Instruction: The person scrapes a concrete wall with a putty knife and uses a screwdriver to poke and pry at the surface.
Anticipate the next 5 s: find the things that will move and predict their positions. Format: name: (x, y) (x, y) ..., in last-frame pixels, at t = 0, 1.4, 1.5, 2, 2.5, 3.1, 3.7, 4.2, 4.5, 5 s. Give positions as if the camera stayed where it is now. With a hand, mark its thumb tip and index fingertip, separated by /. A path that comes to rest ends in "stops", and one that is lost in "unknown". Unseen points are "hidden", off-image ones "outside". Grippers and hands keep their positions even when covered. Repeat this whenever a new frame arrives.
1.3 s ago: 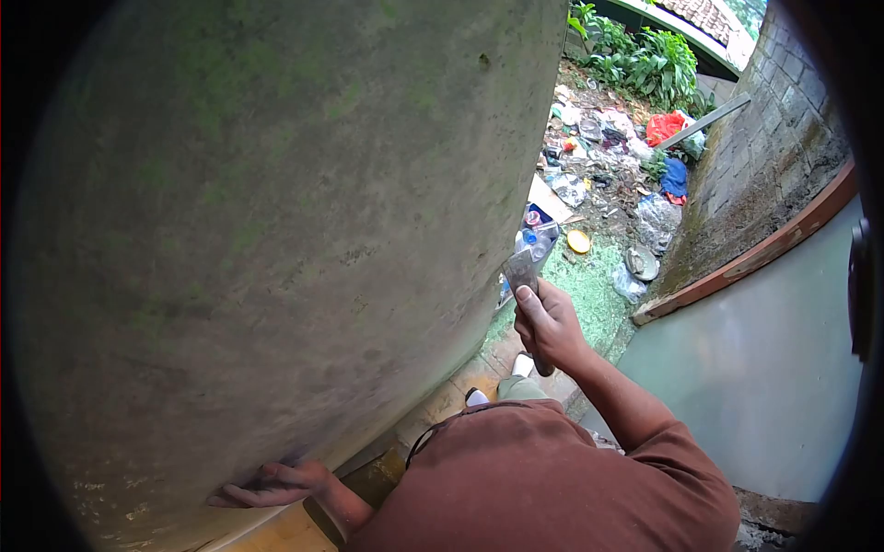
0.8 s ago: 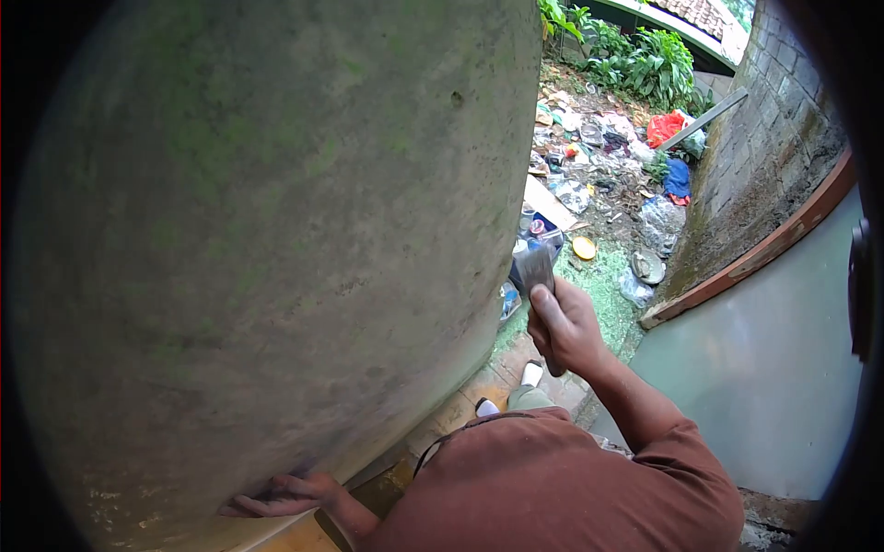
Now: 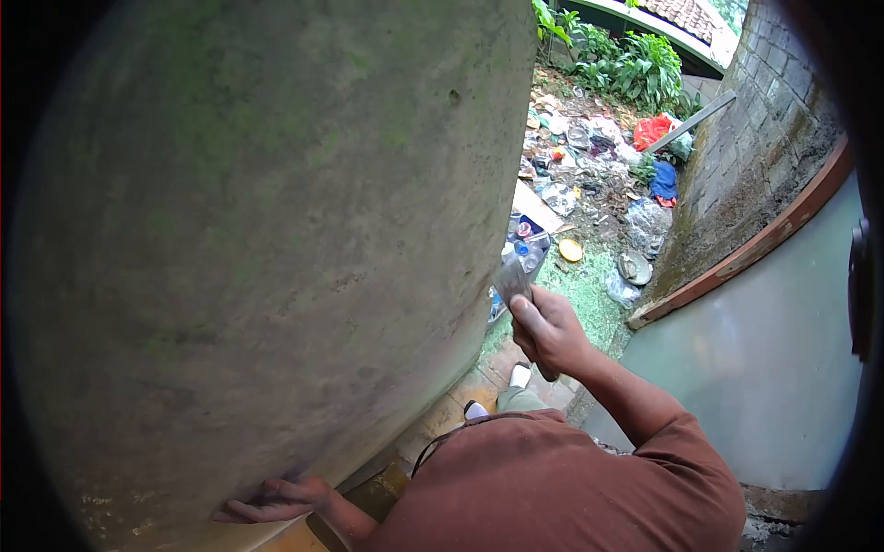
metal putty knife: (522, 304) (522, 341) (515, 322) (514, 302) (528, 313) (519, 312) (523, 314) (517, 341) (533, 299) (545, 300)
right hand: (515, 300)/(521, 325) (510, 328)/(517, 352) (504, 309)/(511, 334) (505, 297)/(513, 322) (518, 308)/(521, 329) (509, 306)/(515, 329) (516, 307)/(519, 332) (506, 329)/(513, 352) (523, 292)/(522, 317) (536, 293)/(537, 321)

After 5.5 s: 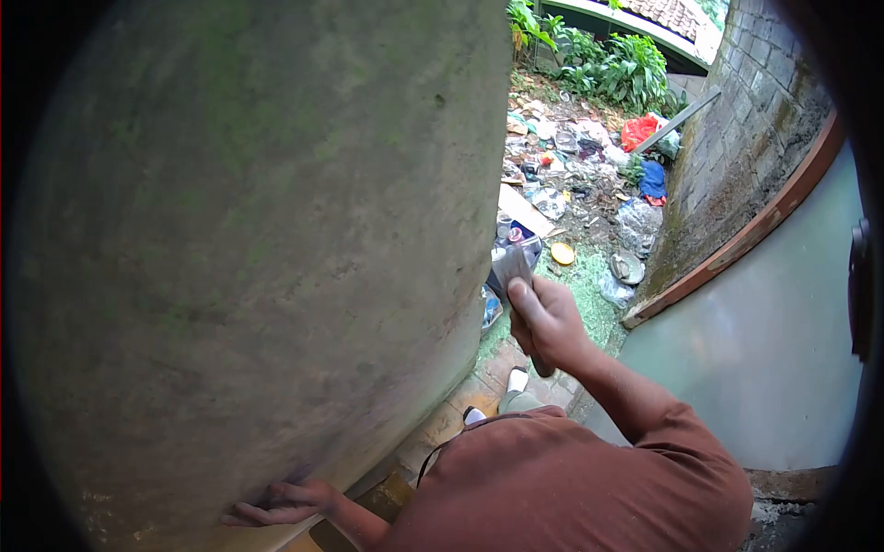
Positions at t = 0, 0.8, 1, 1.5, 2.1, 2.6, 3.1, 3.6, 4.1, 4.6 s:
metal putty knife: (522, 294) (530, 283) (522, 303) (514, 254) (505, 225) (512, 282) (522, 284) (525, 305) (523, 291) (513, 300)
right hand: (513, 283)/(513, 314) (522, 269)/(524, 303) (514, 280)/(520, 311) (505, 248)/(509, 285) (505, 214)/(507, 257) (502, 274)/(511, 304) (513, 273)/(519, 305) (514, 291)/(518, 318) (512, 271)/(517, 303) (501, 284)/(510, 314)

